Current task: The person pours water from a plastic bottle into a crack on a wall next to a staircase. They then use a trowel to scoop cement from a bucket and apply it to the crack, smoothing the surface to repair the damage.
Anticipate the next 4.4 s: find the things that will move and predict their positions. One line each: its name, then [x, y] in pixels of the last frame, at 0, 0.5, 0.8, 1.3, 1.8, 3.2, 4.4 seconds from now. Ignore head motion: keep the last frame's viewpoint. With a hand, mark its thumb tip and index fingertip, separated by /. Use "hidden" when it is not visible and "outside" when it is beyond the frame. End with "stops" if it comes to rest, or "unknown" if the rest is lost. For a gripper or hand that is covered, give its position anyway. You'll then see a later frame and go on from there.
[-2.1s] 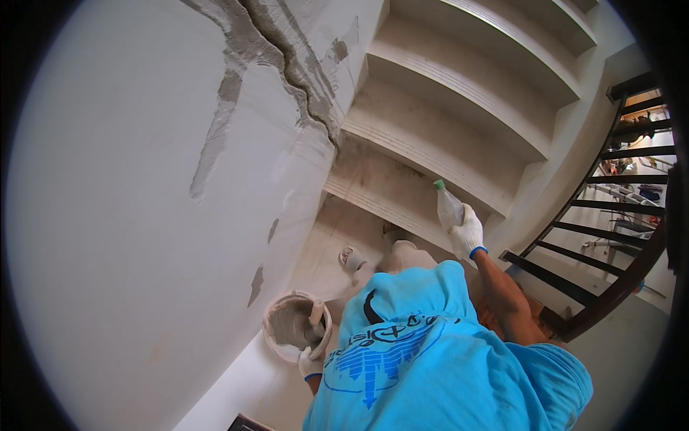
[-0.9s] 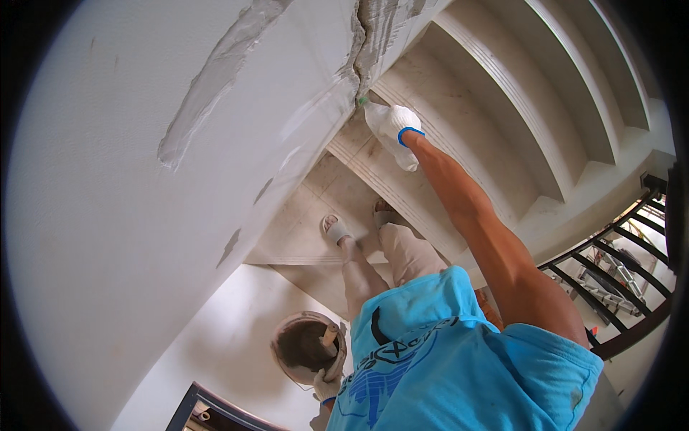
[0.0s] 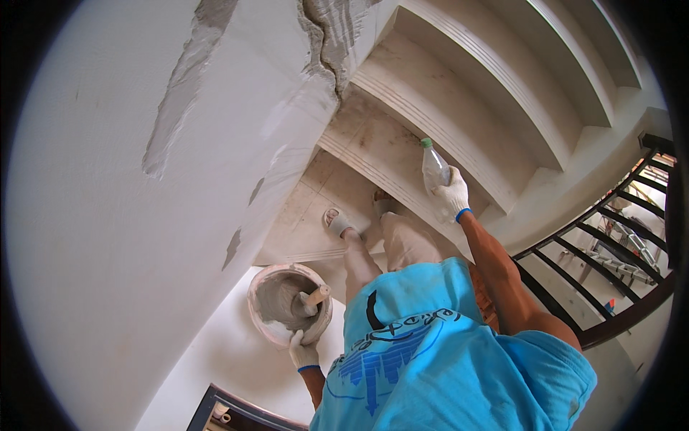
clear plastic bottle with green cap: [436, 175] [462, 162] [467, 130] [465, 107] [466, 108] [484, 122] [484, 122]
pink bucket of cement: [290, 306] [284, 298] [283, 299] [281, 299] [281, 291] [333, 228] [342, 234]
trowel with wooden handle: [306, 304] [302, 299] [300, 299] [298, 299] [299, 293] [342, 248] [355, 236]
left hand: [299, 332]/[296, 323] [293, 327]/[290, 318] [292, 328]/[287, 320] [290, 331]/[286, 320] [287, 329]/[283, 320] [319, 271]/[314, 279] [320, 268]/[311, 276]
right hand: [434, 189]/[447, 167] [455, 173]/[471, 158] [459, 141]/[477, 127] [457, 116]/[474, 100] [463, 117]/[477, 100] [401, 256]/[384, 240] [378, 215]/[382, 204]

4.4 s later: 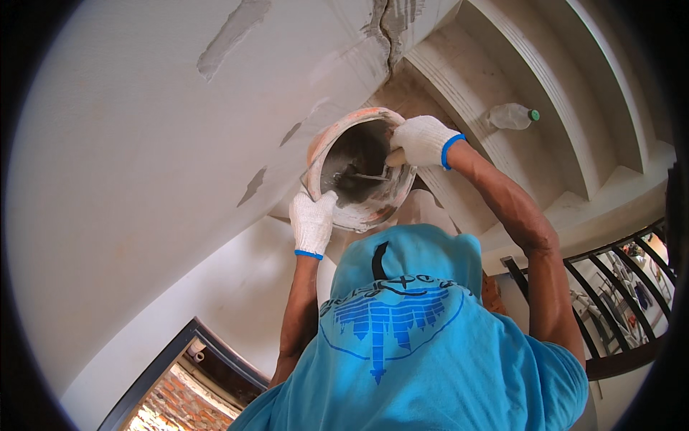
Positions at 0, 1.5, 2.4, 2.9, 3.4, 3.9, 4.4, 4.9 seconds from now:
pink bucket of cement: [361, 169] [335, 149] [324, 159] [317, 162] [318, 159] [320, 158] [316, 164] [314, 166]
trowel with wooden handle: [371, 176] [386, 160] [370, 173] [355, 92] [371, 40] [351, 38] [314, 36] [289, 70]
left hand: [332, 192]/[322, 200] [304, 181]/[304, 185] [289, 184]/[293, 183] [285, 182]/[285, 182] [286, 178]/[284, 181] [287, 174]/[286, 177] [286, 175]/[289, 175] [286, 175]/[290, 173]
right hand: [397, 161]/[403, 156] [425, 197]/[409, 186] [375, 220]/[368, 202] [350, 157]/[350, 126] [360, 97]/[370, 76] [343, 93]/[363, 67] [310, 98]/[336, 64] [294, 130]/[314, 95]

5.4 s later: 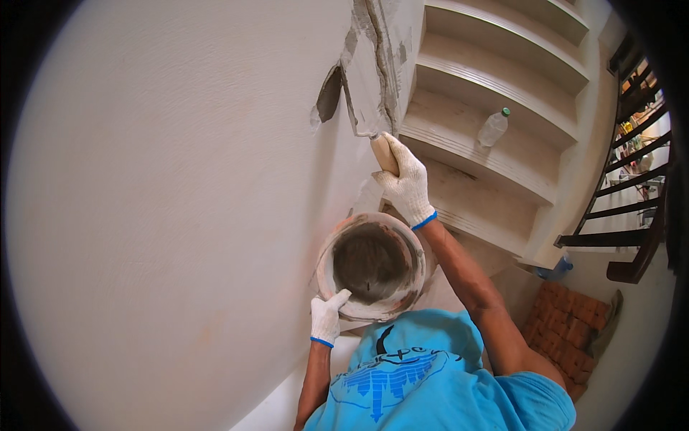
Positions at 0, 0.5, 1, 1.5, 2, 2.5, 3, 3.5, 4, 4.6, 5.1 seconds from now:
trowel with wooden handle: [357, 123] [349, 162] [330, 161] [320, 171] [327, 155] [337, 173] [343, 175] [350, 107] [356, 123] [341, 159] [334, 154]
right hand: [377, 175]/[387, 135] [383, 200]/[381, 162] [359, 212]/[366, 171] [339, 230]/[350, 187] [345, 216]/[358, 173] [351, 226]/[364, 185] [362, 226]/[372, 184] [361, 164]/[379, 125] [375, 180]/[386, 137] [370, 207]/[377, 166] [365, 204]/[369, 163]

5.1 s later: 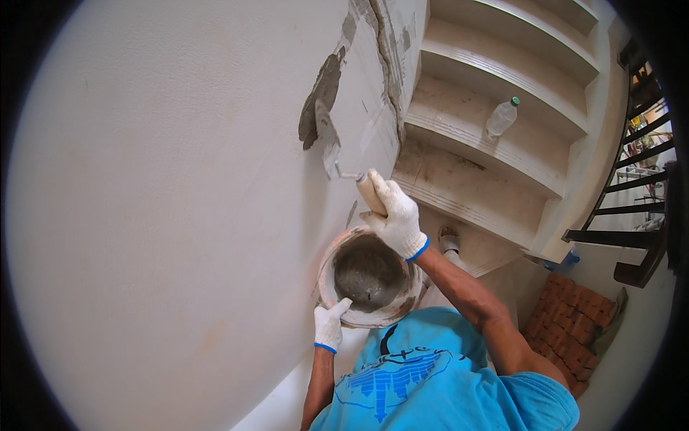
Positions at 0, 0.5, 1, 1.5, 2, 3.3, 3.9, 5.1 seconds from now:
pink bucket of cement: [370, 276] [373, 276] [371, 277] [374, 274] [372, 275] [371, 277] [371, 276] [389, 273]
trowel with wooden handle: [333, 161] [345, 180] [350, 93] [350, 116] [348, 123] [348, 155] [347, 148] [362, 109]
left hand: [348, 301]/[346, 302] [350, 300]/[348, 300] [349, 301]/[348, 303] [351, 299]/[350, 301] [351, 300]/[350, 302] [349, 301]/[349, 306] [350, 302]/[350, 307] [377, 304]/[374, 303]
right hand: [369, 214]/[372, 170] [375, 232]/[381, 187] [366, 153]/[383, 111] [378, 176]/[387, 132] [374, 181]/[384, 137] [383, 199]/[387, 161] [375, 189]/[380, 154] [410, 122]/[400, 98]

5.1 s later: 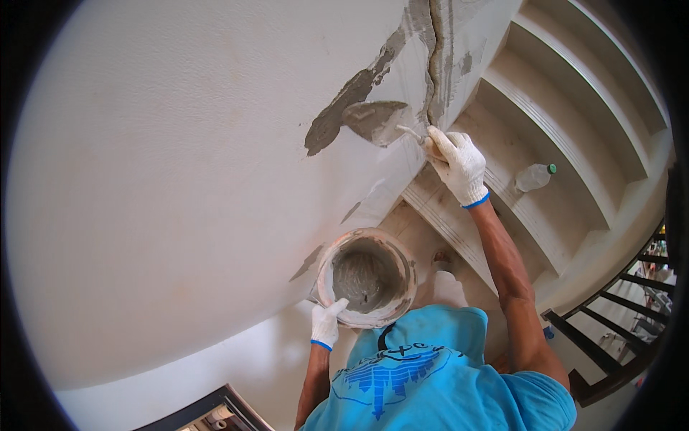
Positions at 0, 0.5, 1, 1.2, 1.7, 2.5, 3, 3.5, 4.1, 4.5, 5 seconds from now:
pink bucket of cement: [366, 278] [371, 277] [372, 277] [371, 277] [365, 278] [363, 278] [362, 277] [363, 276] [365, 274] [360, 276] [351, 281]
trowel with wooden handle: [390, 127] [391, 122] [388, 117] [416, 128] [349, 153] [349, 154] [349, 147] [355, 139] [354, 133] [383, 148] [378, 144]
left hand: [344, 301]/[343, 299] [350, 302]/[349, 302] [352, 304]/[350, 302] [352, 305]/[350, 304] [346, 305]/[343, 301] [342, 305]/[339, 300] [343, 305]/[339, 300] [344, 305]/[340, 300] [346, 303]/[344, 301] [341, 303]/[337, 298] [330, 302]/[328, 302]
right hand: [432, 155]/[429, 130] [433, 146]/[428, 122] [431, 145]/[428, 118] [440, 166]/[442, 137] [382, 191]/[387, 159] [384, 187]/[384, 159] [391, 181]/[389, 153] [397, 170]/[396, 143] [396, 170]/[398, 140] [400, 189]/[408, 161] [384, 188]/[398, 163]

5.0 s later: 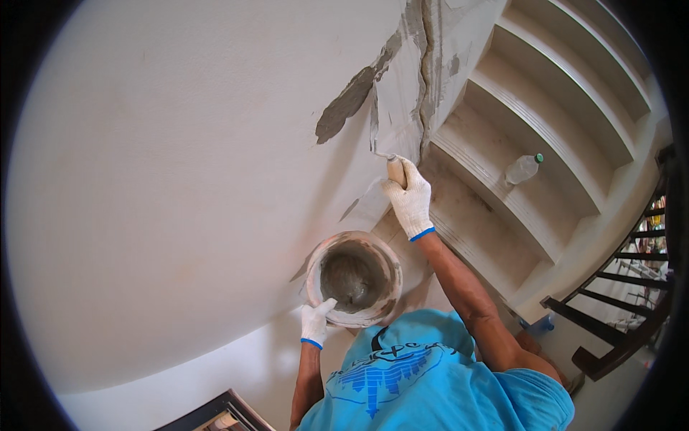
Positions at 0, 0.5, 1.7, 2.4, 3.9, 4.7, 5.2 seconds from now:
trowel with wooden handle: [376, 140] [374, 143] [350, 144] [341, 141] [355, 145] [346, 145] [342, 145]
left hand: [333, 302]/[332, 302] [324, 297]/[322, 300] [317, 292]/[317, 292] stops
right hand: [384, 182]/[395, 158] [379, 187]/[392, 166] [340, 201]/[365, 173] [335, 201]/[357, 172] [355, 199]/[377, 170] [347, 202]/[367, 173] [345, 202]/[365, 173]

